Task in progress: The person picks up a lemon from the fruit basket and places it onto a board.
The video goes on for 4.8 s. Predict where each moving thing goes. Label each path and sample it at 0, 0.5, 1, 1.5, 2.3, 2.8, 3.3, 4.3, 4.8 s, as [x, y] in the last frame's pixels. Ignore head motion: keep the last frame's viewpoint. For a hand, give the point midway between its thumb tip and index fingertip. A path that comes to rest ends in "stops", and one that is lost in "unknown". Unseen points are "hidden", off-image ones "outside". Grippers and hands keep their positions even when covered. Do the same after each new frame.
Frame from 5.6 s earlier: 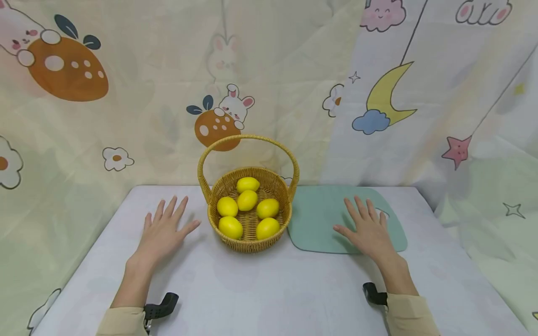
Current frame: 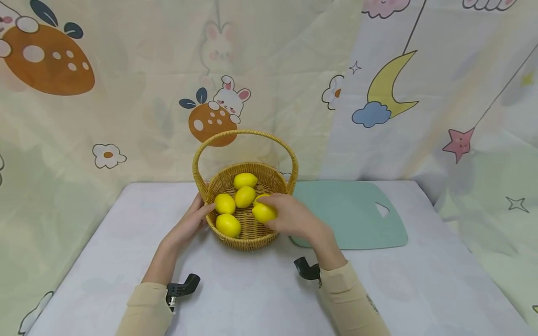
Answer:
yellow lemon: [264, 213] [270, 207] [290, 193] [305, 184] [314, 181] [308, 187] [305, 193] stops
right hand: [263, 213] [269, 206] [286, 193] [302, 183] [312, 179] [305, 185] [303, 192] [303, 201] [304, 196]

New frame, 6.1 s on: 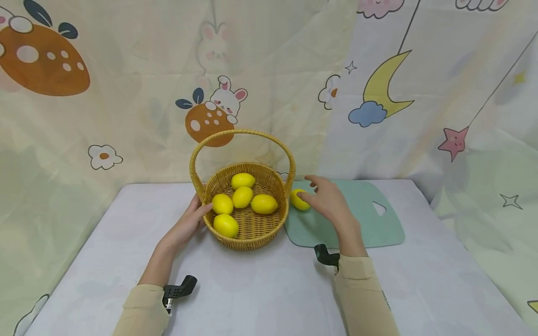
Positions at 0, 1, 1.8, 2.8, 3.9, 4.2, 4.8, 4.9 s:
right hand: [304, 186] [283, 189] [264, 201] [255, 204] [256, 211] stops

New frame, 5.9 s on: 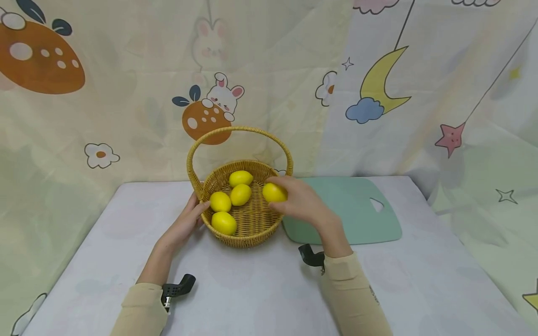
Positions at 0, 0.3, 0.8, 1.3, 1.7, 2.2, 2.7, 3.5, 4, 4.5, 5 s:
yellow lemon: [274, 193] [280, 190] [292, 189] [308, 183] [315, 181] [317, 188] [319, 193] stops
right hand: [269, 194] [274, 191] [286, 189] [303, 181] [313, 179] [317, 186] [319, 190] [320, 188] [323, 183] [316, 177] [301, 179]

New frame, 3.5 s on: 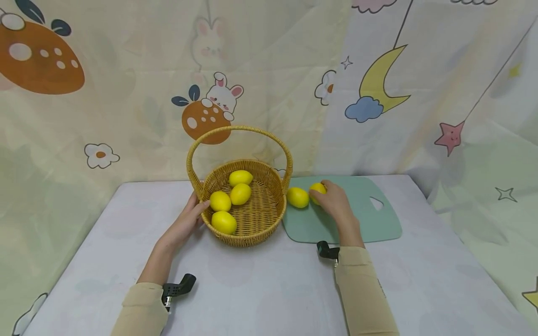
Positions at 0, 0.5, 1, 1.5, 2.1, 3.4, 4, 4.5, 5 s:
right hand: [319, 187] [322, 182] [316, 177] [300, 178] [280, 188] [227, 221] [223, 225] [224, 224] [227, 221]

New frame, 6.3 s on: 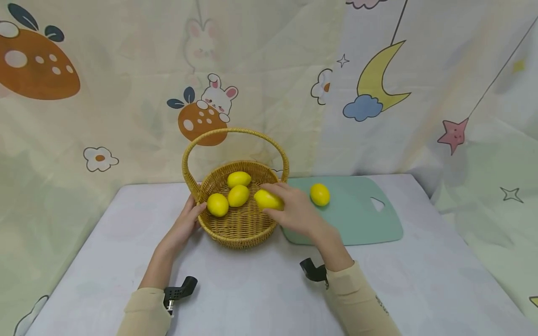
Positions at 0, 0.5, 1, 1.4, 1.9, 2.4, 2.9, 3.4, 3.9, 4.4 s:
yellow lemon: [268, 201] [283, 192] [299, 187] [324, 183] [336, 188] [338, 196] [339, 198] [340, 197] [345, 197] [353, 190]
right hand: [263, 200] [278, 190] [295, 183] [321, 178] [335, 184] [339, 191] [340, 191] [341, 192] [347, 189] [347, 182]

